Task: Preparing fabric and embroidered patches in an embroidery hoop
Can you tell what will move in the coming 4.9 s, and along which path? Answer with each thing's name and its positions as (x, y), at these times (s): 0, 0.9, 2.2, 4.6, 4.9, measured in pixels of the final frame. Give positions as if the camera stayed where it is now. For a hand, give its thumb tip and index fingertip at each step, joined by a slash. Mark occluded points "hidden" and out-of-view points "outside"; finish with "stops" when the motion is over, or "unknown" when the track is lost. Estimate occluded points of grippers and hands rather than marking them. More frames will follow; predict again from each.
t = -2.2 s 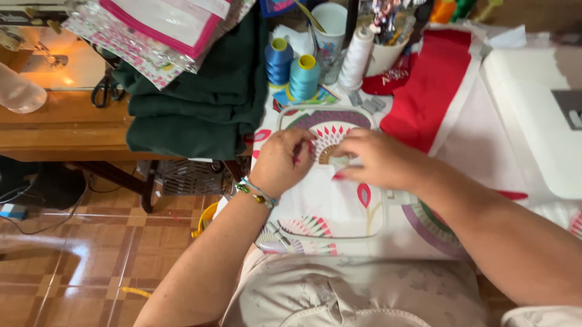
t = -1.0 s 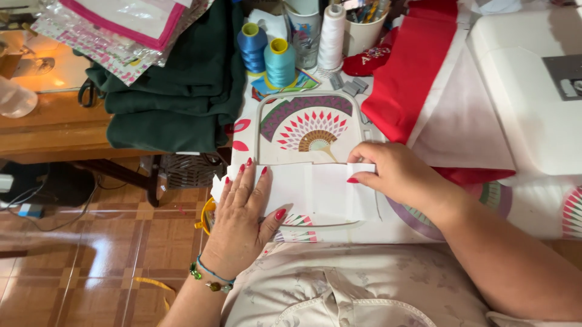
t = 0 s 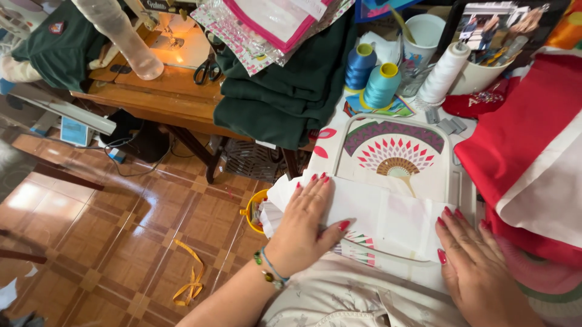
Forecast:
left hand: (345, 225)/(331, 182) (307, 200)/(303, 171) (348, 213)/(357, 206) outside outside

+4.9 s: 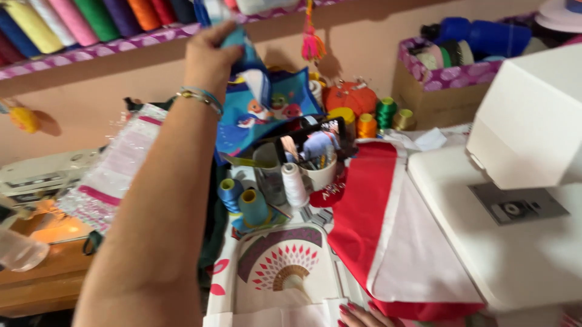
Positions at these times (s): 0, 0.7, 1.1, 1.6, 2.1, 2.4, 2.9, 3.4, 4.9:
two-shark cloth with white stripe: (247, 65) (414, 204) stops
blue shark family cloth: (271, 109) (271, 109) (271, 109) (286, 109) (215, 261) outside outside outside outside
left hand: (243, 49)/(235, 20) (387, 237)/(375, 200) (260, 112)/(265, 107) (261, 118)/(265, 117) unknown
right hand: (340, 324)/(340, 313) outside/(341, 326) outside/(342, 325) outside/(344, 325) outside outside outside (294, 205)/(298, 186) (243, 221)/(247, 192)

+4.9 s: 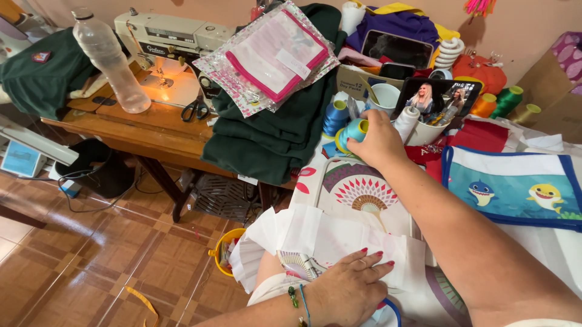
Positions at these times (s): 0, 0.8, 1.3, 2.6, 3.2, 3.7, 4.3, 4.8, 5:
blue shark family cloth: (387, 314) outside outside (450, 315) outside outside outside (438, 319) (426, 305)
light blue thread cone: (353, 135) (348, 222) (357, 223) stops
left hand: (382, 299)/(378, 294) (391, 301)/(387, 297) (420, 270)/(440, 261) (366, 320)/outside (401, 289)/(409, 283) (391, 296)/(394, 292) (412, 301)/(411, 291) (403, 272)/(398, 264) (405, 253)/(395, 241)
right hand: (350, 141)/(363, 117) (360, 243)/(352, 196) (434, 313)/(406, 274) (518, 288)/(515, 273) outside/(504, 308) outside/(530, 326) (505, 306)/(531, 303) (499, 302)/(502, 280) outside/(448, 281)

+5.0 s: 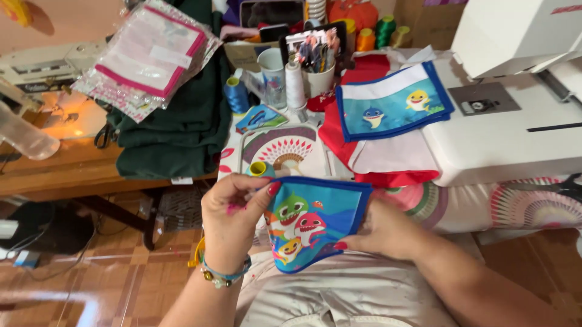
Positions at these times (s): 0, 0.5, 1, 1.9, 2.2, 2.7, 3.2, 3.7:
blue shark family cloth: (314, 221) (317, 224) (350, 264) (346, 255) (342, 259) (335, 236) (318, 248) (324, 262)
left hand: (274, 185)/(264, 178) (243, 193)/(242, 187) (302, 233)/(312, 223) (334, 235)/(329, 238) (335, 257)/(334, 254) (296, 236)/(300, 230) (276, 224)/(284, 222) (299, 250)/(276, 266)
right hand: (341, 232)/(338, 197) (377, 221)/(371, 197) (378, 235)/(376, 227) (343, 239)/(342, 227) (348, 248)/(348, 238) (383, 224)/(387, 216) (366, 262)/(373, 255) (348, 275)/(334, 251)

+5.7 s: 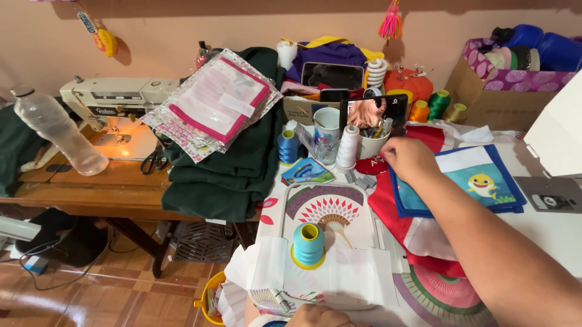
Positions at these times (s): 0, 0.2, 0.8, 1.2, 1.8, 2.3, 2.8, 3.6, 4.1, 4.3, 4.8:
blue shark family cloth: hidden hidden outside (395, 319) outside outside outside outside outside outside outside

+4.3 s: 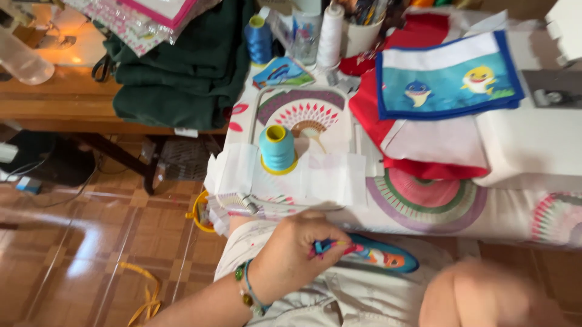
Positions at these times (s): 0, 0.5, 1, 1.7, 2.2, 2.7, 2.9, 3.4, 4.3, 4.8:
blue shark family cloth: (371, 254) (344, 237) (342, 238) (343, 238) (342, 238) (341, 239) (336, 237) (339, 241) (339, 240) (328, 238)
left hand: (350, 244)/(349, 251) (345, 235)/(342, 236) (344, 236)/(343, 236) (345, 235)/(343, 236) (344, 236)/(344, 235) (342, 236)/(343, 236) (341, 236)/(343, 237) (344, 241)/(343, 242) (350, 261)/(350, 254) (331, 247)/(333, 231)
right hand: outside (367, 231)/(355, 223) (357, 235)/(352, 226) (356, 234)/(352, 227) (355, 235)/(350, 227) (353, 237)/(349, 230) (352, 239)/(348, 232) (351, 243)/(354, 237) (349, 264)/(361, 251) (348, 248)/(356, 239)

